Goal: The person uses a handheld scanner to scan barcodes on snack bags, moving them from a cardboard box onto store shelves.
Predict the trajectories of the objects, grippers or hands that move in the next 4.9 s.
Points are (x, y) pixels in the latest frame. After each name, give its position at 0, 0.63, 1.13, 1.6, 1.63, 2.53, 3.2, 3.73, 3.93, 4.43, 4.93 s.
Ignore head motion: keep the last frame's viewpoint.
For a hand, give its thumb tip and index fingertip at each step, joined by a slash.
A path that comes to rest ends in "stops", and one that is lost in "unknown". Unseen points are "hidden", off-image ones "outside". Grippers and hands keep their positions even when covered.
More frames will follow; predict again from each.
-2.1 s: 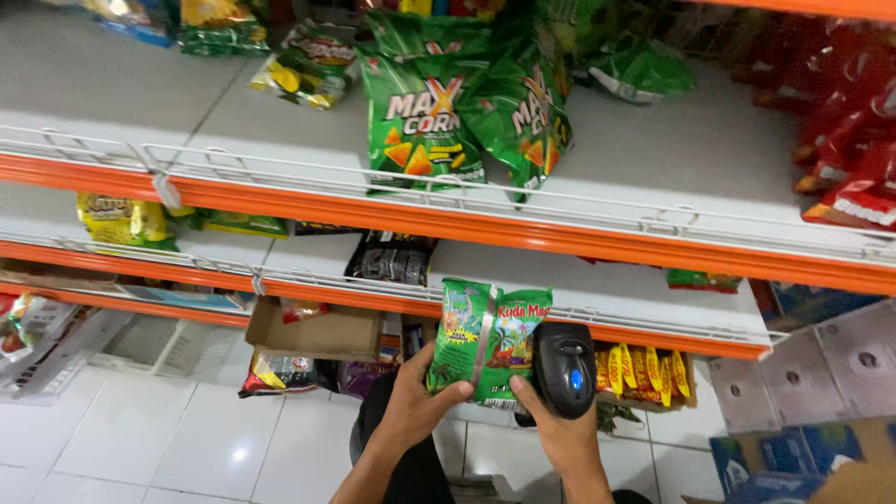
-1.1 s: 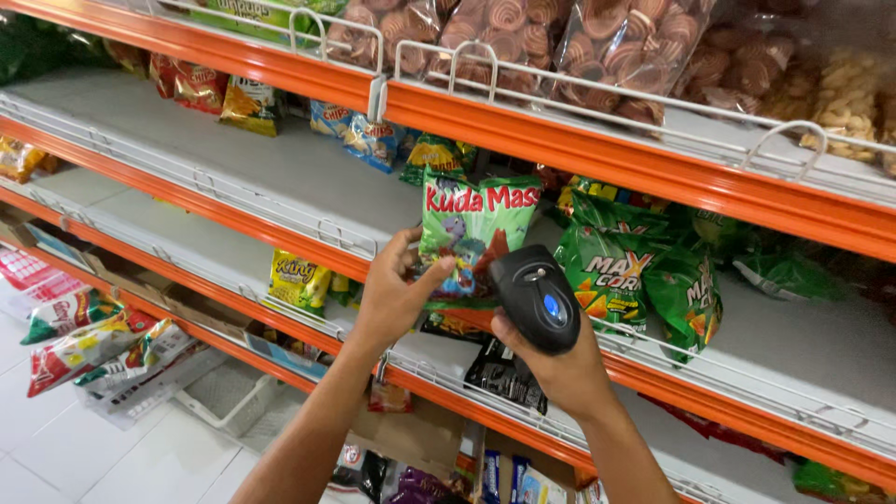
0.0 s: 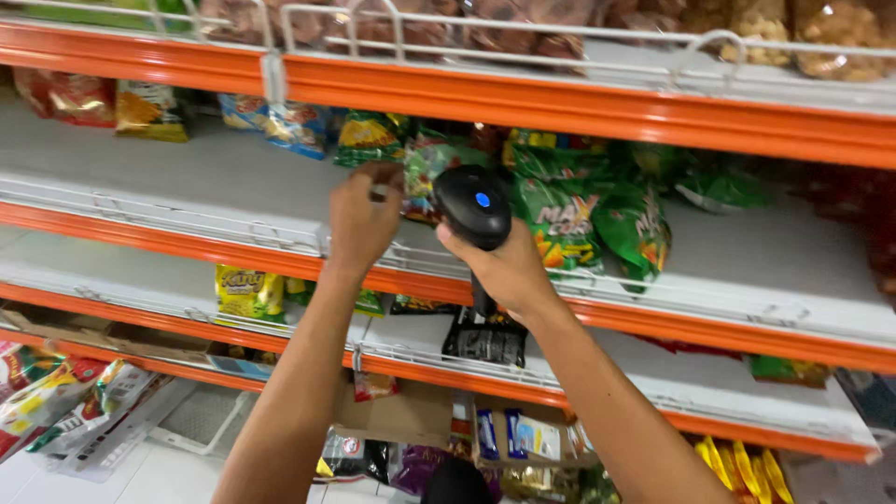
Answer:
black handheld barcode scanner: (473, 209) outside outside outside outside outside outside outside outside outside outside
green Maxi Corn snack bag: hidden outside outside outside outside outside outside outside outside (679, 454) (685, 451)
left hand: (402, 183)/(397, 171) outside outside outside outside outside outside outside/(686, 455) outside/(720, 493) outside/(680, 442) outside/(687, 439)
right hand: (447, 235)/(453, 227) outside outside outside outside outside outside outside outside/(778, 501) outside outside

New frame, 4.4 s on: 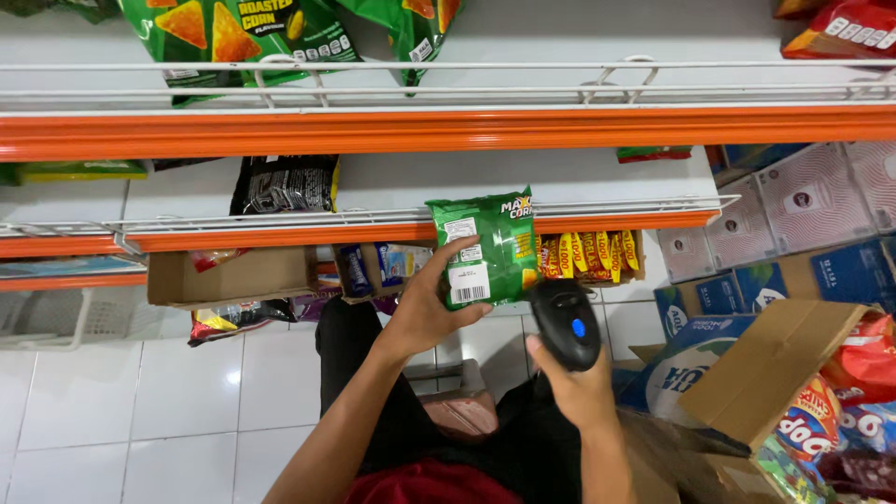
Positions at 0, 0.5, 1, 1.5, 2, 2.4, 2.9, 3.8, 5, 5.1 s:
black handheld barcode scanner: (566, 325) (503, 352) (576, 290) (525, 313) (583, 285) (608, 95) outside outside outside outside
green Maxi Corn snack bag: (486, 249) (491, 246) (478, 275) (453, 269) (493, 129) outside outside outside stops
open cardboard box of snacks: (805, 413) (805, 413) (805, 413) (805, 413) (805, 413) (805, 413) (805, 413) (805, 413) outside outside
left hand: (490, 311)/(480, 239) (495, 309)/(486, 235) (468, 344)/(466, 273) (463, 344)/(428, 249) (480, 247)/(422, 120) (485, 56)/outside (464, 38)/outside (460, 47)/(441, 32) (766, 457)/(769, 452) (773, 459)/(780, 454)
right hand: (532, 345)/(539, 338) (474, 379)/(488, 350) (528, 312)/(552, 270) (475, 323)/(503, 284) (489, 299)/(559, 154) (486, 137)/outside (477, 42)/outside outside outside outside

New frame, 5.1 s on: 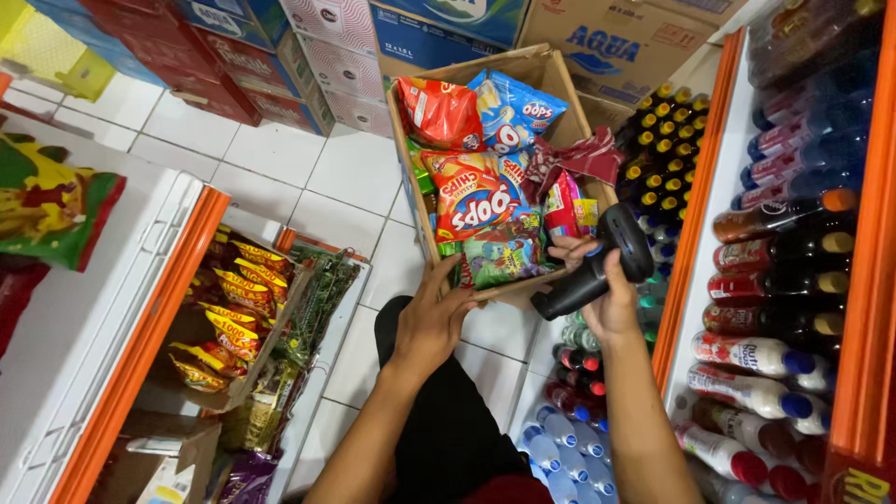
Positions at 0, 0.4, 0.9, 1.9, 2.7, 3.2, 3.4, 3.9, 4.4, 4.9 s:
black handheld barcode scanner: (616, 252) (616, 251) (540, 240) (471, 311) (271, 443) outside (249, 482) outside outside (227, 501)
green Kuda Mass snack bag: (500, 260) (500, 260) (500, 260) (382, 351) (250, 497) outside outside outside outside outside
open cardboard box of snacks: (504, 175) (514, 175) (507, 172) outside stops
left hand: (474, 305)/(472, 297) (474, 307)/(469, 297) (479, 301)/(474, 290) (375, 382)/(337, 340) outside outside outside outside outside outside
right hand: (613, 254)/(573, 257) (591, 255)/(577, 254) (538, 268)/(547, 242) (436, 356)/(445, 311) outside/(253, 459) outside outside/(232, 498) outside outside outside

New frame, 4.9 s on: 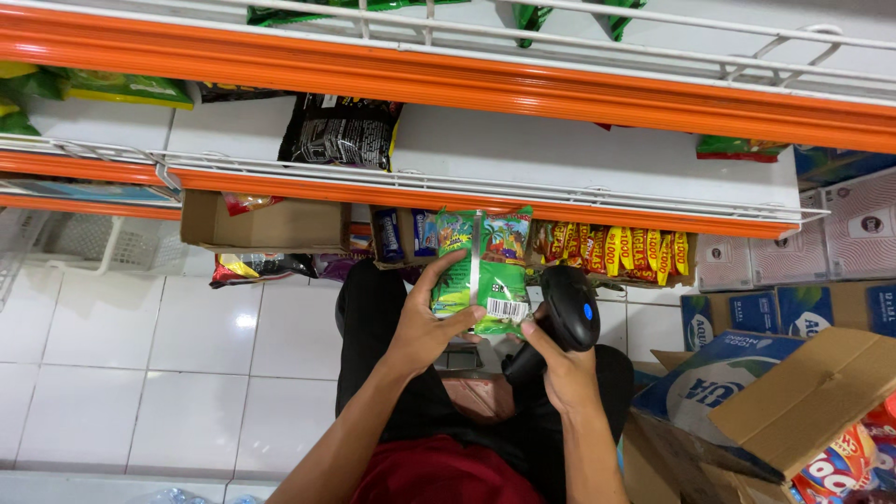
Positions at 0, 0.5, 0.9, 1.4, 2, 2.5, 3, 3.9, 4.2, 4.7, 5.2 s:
black handheld barcode scanner: (567, 311) (562, 312) (561, 312) (568, 315) (556, 322) (552, 333) (546, 317) (467, 256) (353, 252) (204, 79) outside
green Kuda Mass snack bag: (482, 270) (482, 279) (484, 282) (486, 285) (472, 261) (478, 257) (471, 205) (376, 230) (228, 232) outside outside
left hand: (483, 311)/(467, 254) (479, 317)/(463, 257) (482, 323)/(466, 261) (487, 322)/(472, 268) (481, 311)/(460, 255) (489, 318)/(467, 259) (480, 275)/(459, 213) (347, 299)/(301, 250) (275, 306)/(217, 242) outside outside
right hand: (525, 326)/(538, 309) (523, 331)/(535, 314) (529, 331)/(531, 313) (526, 328)/(543, 309) (548, 355)/(532, 331) (554, 369)/(534, 361) (536, 353)/(523, 341) (402, 286)/(422, 251) (321, 299)/(322, 250) (203, 168)/(189, 96) outside

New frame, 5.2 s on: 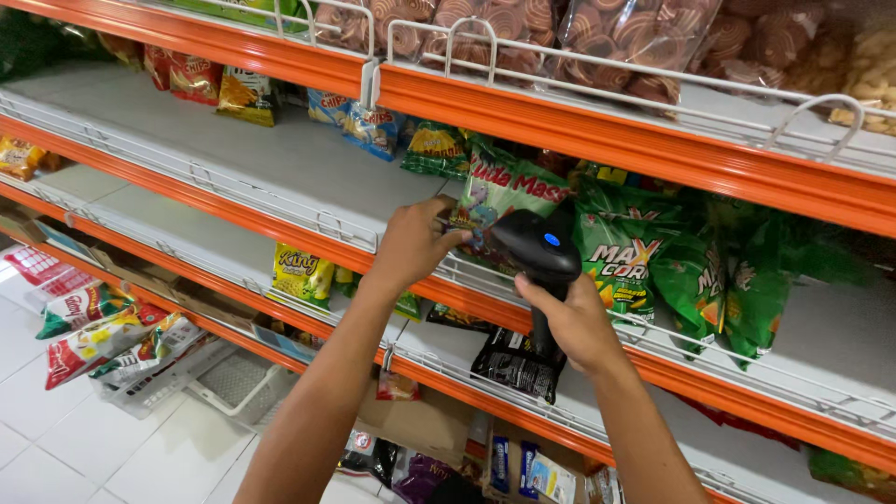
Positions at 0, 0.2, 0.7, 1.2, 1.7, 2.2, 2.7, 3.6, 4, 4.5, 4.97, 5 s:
black handheld barcode scanner: (536, 249) (527, 247) (520, 256) (602, 381) outside outside outside hidden outside outside outside outside
green Kuda Mass snack bag: (507, 200) (500, 195) (513, 206) (524, 214) hidden hidden hidden hidden hidden hidden hidden hidden
left hand: (470, 232)/(455, 212) (466, 238)/(454, 217) (480, 235)/(468, 228) (484, 294)/(487, 292) outside outside outside outside outside outside outside outside
right hand: (519, 283)/(522, 268) (511, 279)/(513, 265) (506, 280)/(516, 265) (581, 417)/(591, 380) outside outside outside outside outside outside outside outside

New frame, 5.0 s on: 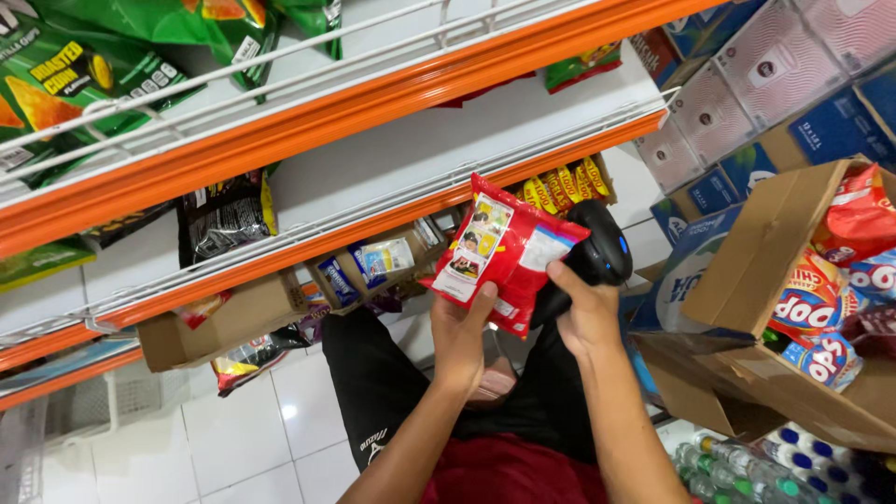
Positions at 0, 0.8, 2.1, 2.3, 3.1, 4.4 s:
black handheld barcode scanner: (596, 248) (588, 243) (594, 239) (610, 249) (487, 323) outside
red JetZ snack bag: (501, 253) (491, 249) (499, 238) (476, 227) (453, 213) outside
left hand: (489, 288)/(465, 260) (475, 289)/(480, 275) (483, 309)/(482, 259) (466, 292)/(459, 241) (443, 283)/(428, 229) outside
right hand: (550, 271)/(574, 230) (552, 263)/(561, 238) (568, 258)/(579, 222) (587, 266)/(578, 249) (465, 357)/(479, 347) outside

